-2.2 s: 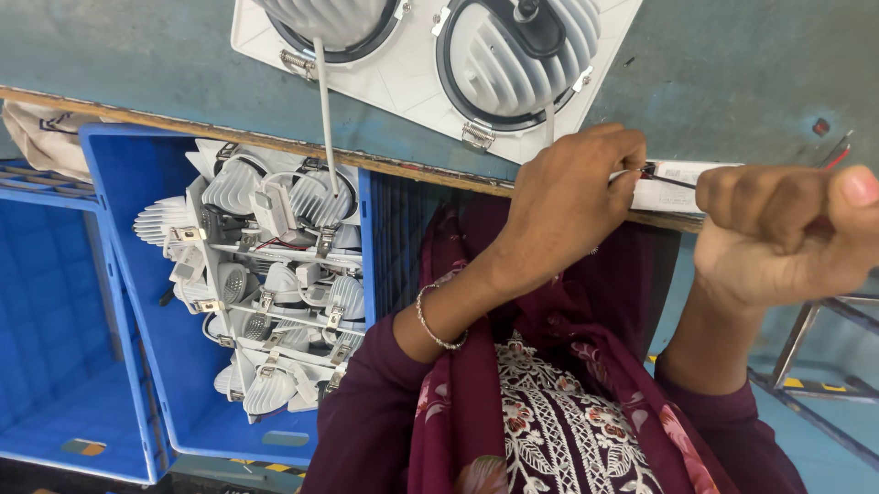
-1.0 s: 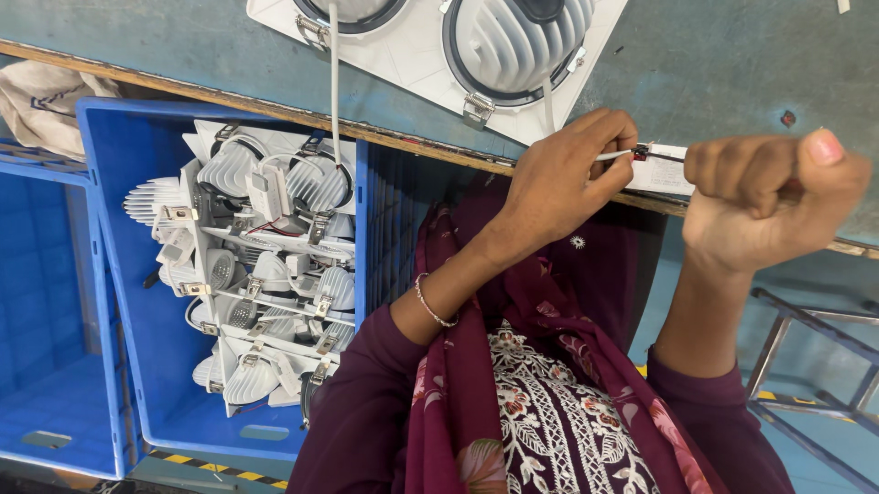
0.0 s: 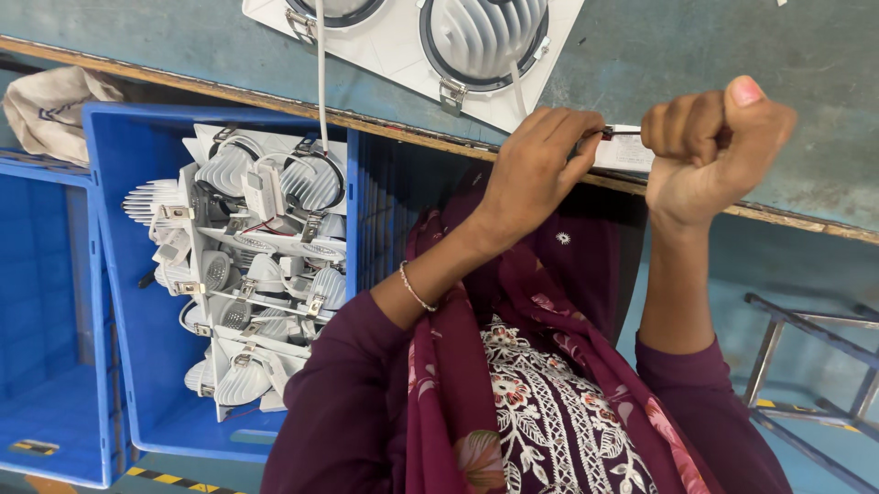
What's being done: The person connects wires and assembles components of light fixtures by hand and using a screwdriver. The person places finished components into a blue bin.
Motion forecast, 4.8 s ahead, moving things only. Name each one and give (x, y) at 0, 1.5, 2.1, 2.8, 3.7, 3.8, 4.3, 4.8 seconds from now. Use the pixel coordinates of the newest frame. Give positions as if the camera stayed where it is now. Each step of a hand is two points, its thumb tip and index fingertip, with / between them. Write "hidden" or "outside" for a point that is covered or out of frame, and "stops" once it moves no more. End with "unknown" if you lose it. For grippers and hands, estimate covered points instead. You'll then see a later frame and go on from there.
red-handled screwdriver: (662, 133) (681, 138) (682, 142) (682, 144) (687, 152) (685, 155) (679, 173) (658, 188)
left hand: (596, 141)/(594, 123) (603, 131)/(607, 120) (597, 132)/(609, 109) (593, 131)/(613, 112) (606, 112)/(597, 111) (607, 107)/(595, 111) (621, 118)/(588, 122) (610, 111)/(597, 81)
right hand: (752, 91)/(722, 167) (758, 82)/(729, 153) (743, 84)/(720, 152) (746, 84)/(722, 152) (747, 91)/(721, 154) (748, 88)/(721, 152) (746, 88)/(719, 152) (731, 89)/(708, 145)

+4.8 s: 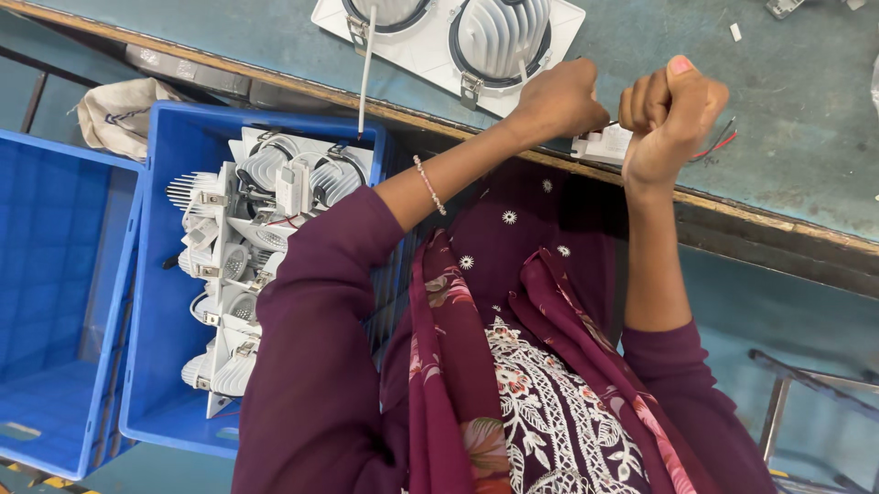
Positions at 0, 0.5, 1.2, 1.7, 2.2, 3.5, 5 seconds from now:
red-handled screwdriver: (639, 114) (710, 102) (761, 61) (767, 46) stops
white LED driver box with red and black wires: (607, 145) (624, 123) (634, 117) (631, 113) (623, 117) (615, 112) (608, 112)
small white plastic terminal cover: hidden hidden hidden hidden outside (623, 105) (598, 104)
left hand: (596, 119)/(583, 98) (594, 95)/(582, 87) (579, 103)/(571, 98) (577, 106)/(572, 101) (574, 102)/(567, 99) (572, 100)/(563, 98) (584, 99)/(570, 88)
right hand: (685, 64)/(676, 116) (655, 88)/(665, 91) (717, 56)/(743, 53) (777, 6)/outside (768, 13)/outside (607, 116)/(625, 75) (590, 130)/(598, 82)

